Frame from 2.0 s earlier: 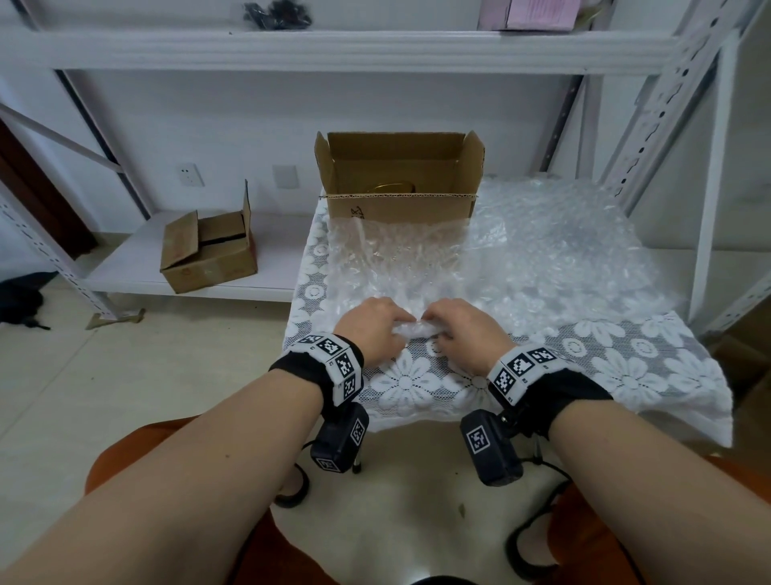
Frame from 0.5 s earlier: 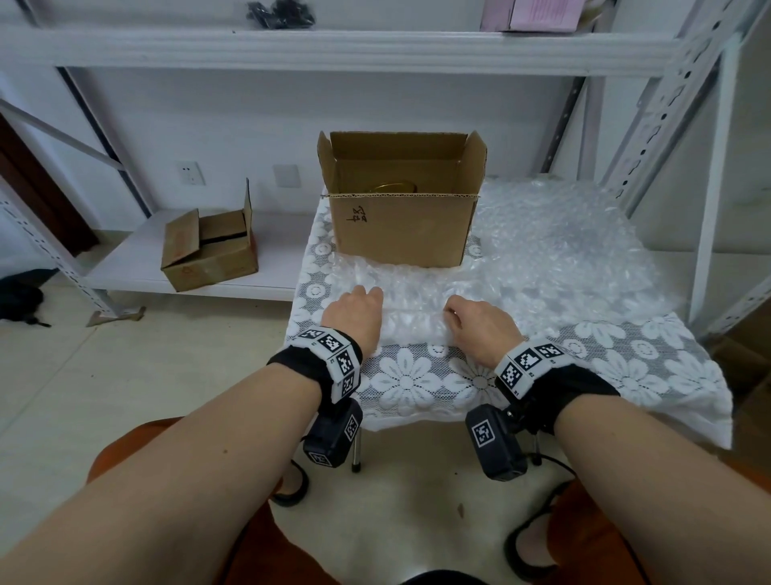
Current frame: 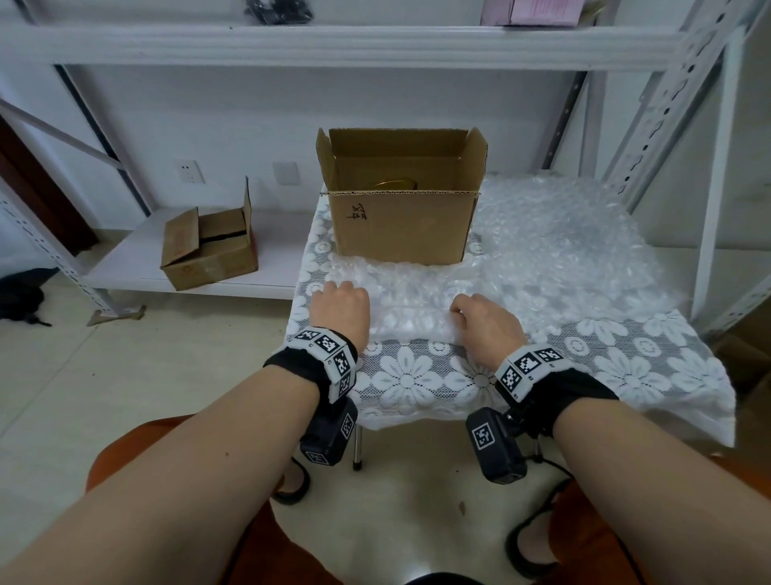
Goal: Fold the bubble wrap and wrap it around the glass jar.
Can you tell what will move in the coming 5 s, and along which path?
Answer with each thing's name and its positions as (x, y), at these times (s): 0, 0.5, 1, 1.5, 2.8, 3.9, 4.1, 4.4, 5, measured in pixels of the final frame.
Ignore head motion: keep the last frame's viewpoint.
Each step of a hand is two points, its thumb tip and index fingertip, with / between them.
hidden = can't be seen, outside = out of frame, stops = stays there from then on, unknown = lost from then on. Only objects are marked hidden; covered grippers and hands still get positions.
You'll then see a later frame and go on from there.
clear bubble wrap sheet: (407, 302) (418, 305) (416, 305) (418, 304) (421, 323) (419, 312) (412, 307) (406, 306) (423, 281)
left hand: (349, 311)/(356, 301) (381, 325)/(398, 299) (393, 328)/(403, 303) (405, 317)/(399, 301) (395, 303)/(389, 306) (405, 305)/(405, 281) (401, 325)/(400, 279) (388, 312)/(392, 277) (411, 266)/(408, 245)
right hand: (459, 310)/(455, 315) (466, 309)/(475, 300) (434, 338)/(436, 316) (438, 322)/(437, 313) (442, 306)/(452, 327) (430, 320)/(432, 301) (432, 309)/(433, 299) (418, 299)/(424, 305) (420, 266)/(432, 254)

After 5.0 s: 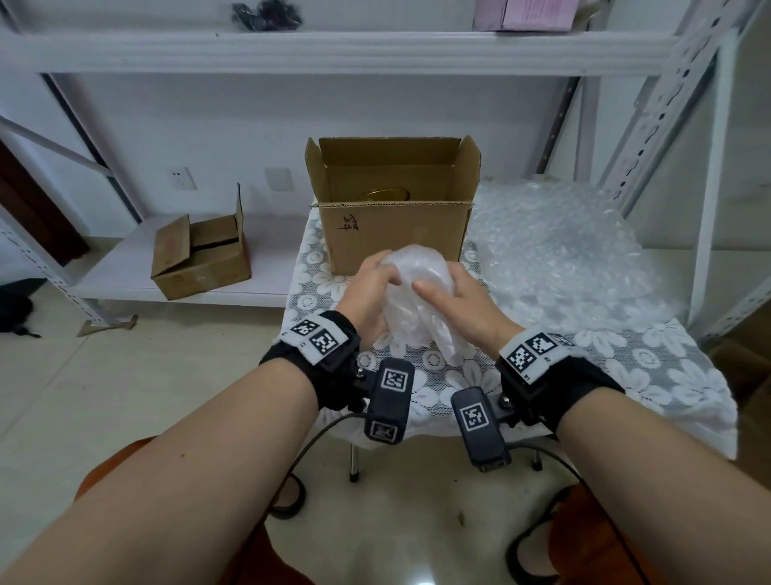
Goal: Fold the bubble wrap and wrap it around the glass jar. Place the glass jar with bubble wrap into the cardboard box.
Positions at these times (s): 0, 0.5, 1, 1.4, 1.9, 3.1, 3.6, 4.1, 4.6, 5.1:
clear bubble wrap sheet: (417, 296) (409, 282) (453, 165) (432, 106) (419, 181) hidden (443, 193) stops
left hand: (403, 280)/(401, 257) (417, 259)/(400, 251) (402, 164)/(403, 157) (397, 144)/(395, 169) (416, 193)/(405, 211) (414, 196)/(409, 218) (431, 186)/(434, 196) (489, 265)/(487, 276) (482, 302)/(455, 302) (464, 285)/(502, 278)
right hand: (413, 281)/(426, 266) (409, 275)/(437, 245) (453, 184)/(471, 136) (444, 119)/(438, 74) (431, 185)/(437, 164) (420, 196)/(427, 212) (470, 161)/(462, 152) (492, 306)/(509, 268) (515, 283)/(516, 278) (457, 319)/(474, 320)

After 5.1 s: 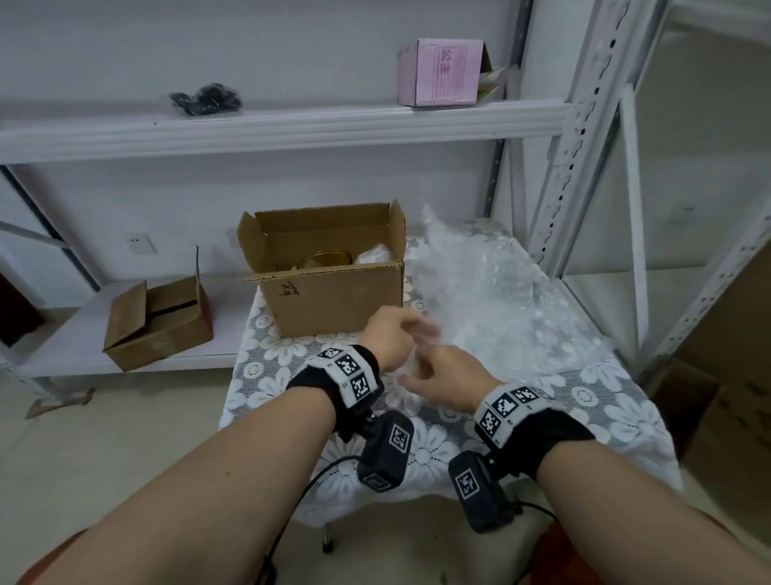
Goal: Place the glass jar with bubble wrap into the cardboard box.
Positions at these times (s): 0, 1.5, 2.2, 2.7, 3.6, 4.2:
clear bubble wrap sheet: (488, 296) (401, 319) (397, 317) (380, 318) (381, 314) (376, 313)
left hand: (402, 341)/(437, 332) (360, 431)/(360, 382) (335, 395)/(334, 393) (328, 387)/(321, 374) (352, 394)/(366, 375) (351, 372)/(346, 364)
right hand: (397, 376)/(417, 375) (370, 442)/(362, 386) (415, 393)/(415, 394) (421, 373)/(441, 379) (402, 371)/(414, 367) (400, 369)/(412, 384)

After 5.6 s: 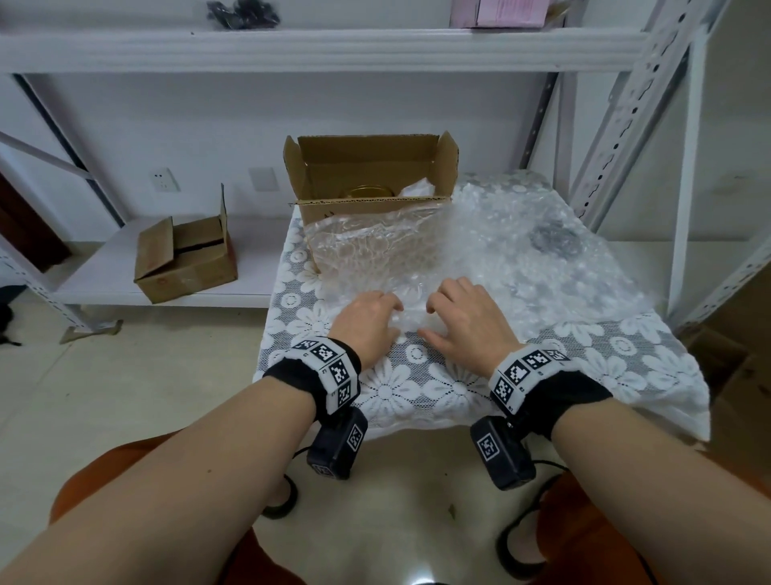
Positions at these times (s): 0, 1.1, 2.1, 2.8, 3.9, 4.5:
clear bubble wrap sheet: (398, 265) (399, 299) (401, 304) (403, 320) (400, 315) (401, 323)
left hand: (401, 324)/(402, 301) (377, 319)/(375, 314) (393, 328)/(391, 305) (392, 317)/(390, 301) (390, 313)/(389, 299) (381, 339)/(391, 306)
right hand: (423, 329)/(435, 316) (413, 316)/(424, 326) (414, 355)/(423, 331) (411, 318)/(418, 316) (413, 315)/(406, 309) (416, 333)/(408, 313)

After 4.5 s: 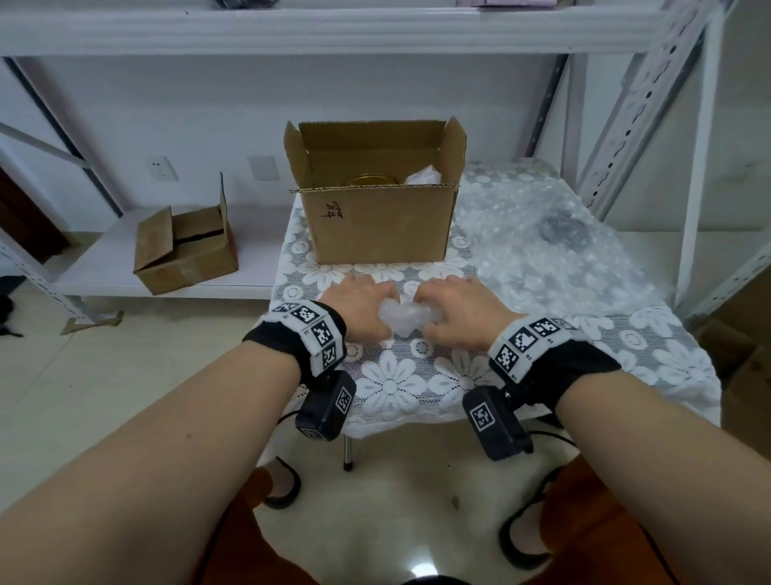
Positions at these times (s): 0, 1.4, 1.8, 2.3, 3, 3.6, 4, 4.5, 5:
clear bubble wrap sheet: (406, 316) (409, 260) (408, 194) (351, 117) (317, 164) (334, 158) (334, 164) (333, 172) (338, 172)
left hand: (385, 333)/(396, 298) (391, 225)/(406, 242) (370, 154)/(365, 175) (317, 183)/(322, 176) (347, 193)/(353, 197) (343, 184)/(324, 177) (330, 191)/(319, 172) (333, 187)/(331, 204) (333, 182)/(333, 198)
right hand: (421, 327)/(413, 306) (419, 208)/(380, 232) (409, 170)/(393, 167) (330, 112)/(349, 84) (312, 176)/(314, 159) (323, 172)/(324, 123) (334, 184)/(325, 188) (343, 194)/(353, 211) (347, 193)/(348, 201)

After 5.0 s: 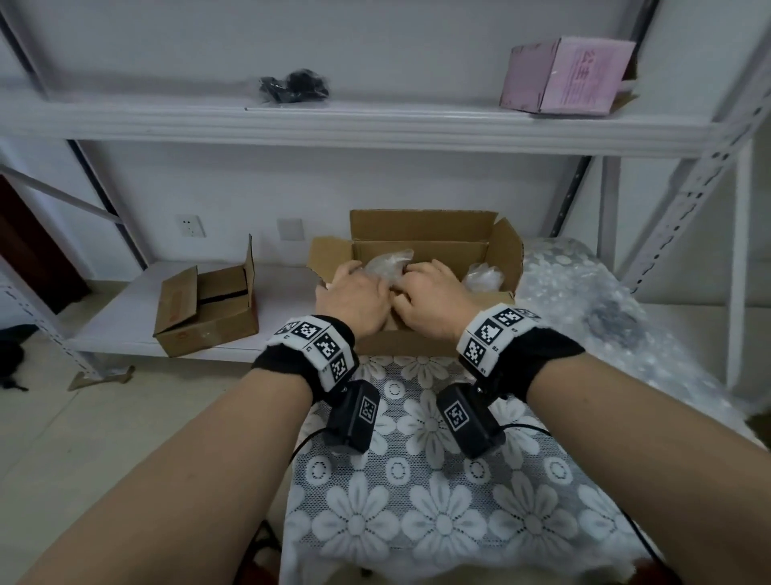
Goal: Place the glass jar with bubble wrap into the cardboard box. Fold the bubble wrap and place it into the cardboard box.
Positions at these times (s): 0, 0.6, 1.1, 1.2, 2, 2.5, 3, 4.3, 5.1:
clear bubble wrap sheet: (608, 332) (608, 332) (608, 332) (598, 345) (572, 375) (561, 379) (554, 378) (550, 370) (532, 383)
left hand: (383, 280)/(378, 291) (506, 301)/(501, 304) (551, 358)/(544, 361) (545, 370)/(540, 373) (532, 407)/(519, 421) (460, 380)/(457, 363) (485, 414)/(478, 424) (535, 434)/(546, 422) (510, 447)/(511, 447)
right hand: (397, 293)/(394, 296) (501, 319)/(496, 310) (552, 425)/(544, 388) (562, 432)/(555, 386) (484, 472)/(494, 415) (526, 437)/(530, 450) (560, 451)/(553, 445) (578, 434)/(571, 417) (543, 450)/(538, 445)

